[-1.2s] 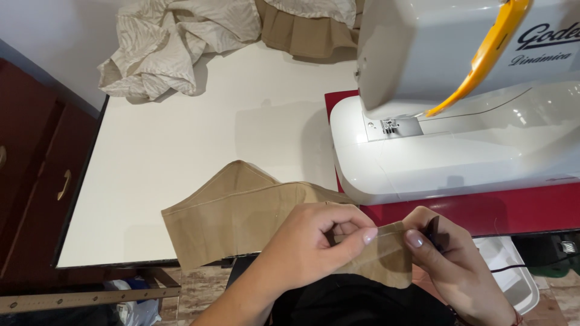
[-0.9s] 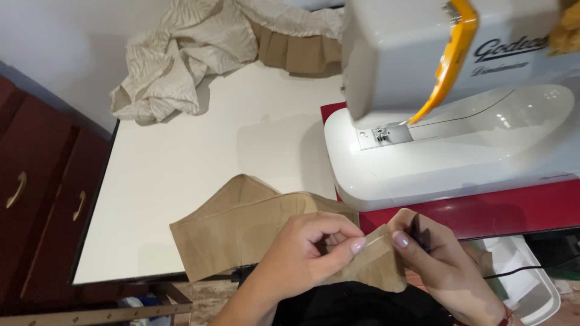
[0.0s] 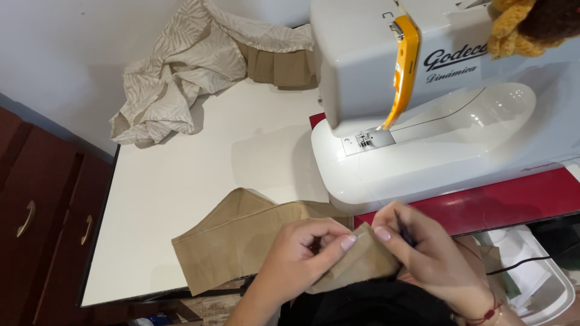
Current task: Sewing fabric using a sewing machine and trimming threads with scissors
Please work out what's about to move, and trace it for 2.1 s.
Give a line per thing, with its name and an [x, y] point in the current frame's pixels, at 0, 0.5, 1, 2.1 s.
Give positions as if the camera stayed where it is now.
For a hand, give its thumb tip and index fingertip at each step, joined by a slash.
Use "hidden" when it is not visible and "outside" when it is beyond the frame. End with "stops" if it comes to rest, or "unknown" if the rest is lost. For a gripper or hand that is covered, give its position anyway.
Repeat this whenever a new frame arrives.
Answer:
tan fabric strip: [263, 235] [280, 237] [277, 235] [264, 235]
dark blue thread snips: [405, 234] [475, 209] [480, 204] [480, 204]
left hand: [350, 238]/[351, 245] [282, 223]/[281, 196] [288, 236]/[294, 214] [324, 240]/[320, 206]
right hand: [379, 227]/[382, 233] [465, 218]/[468, 204] [378, 241]/[365, 221] [406, 224]/[403, 225]

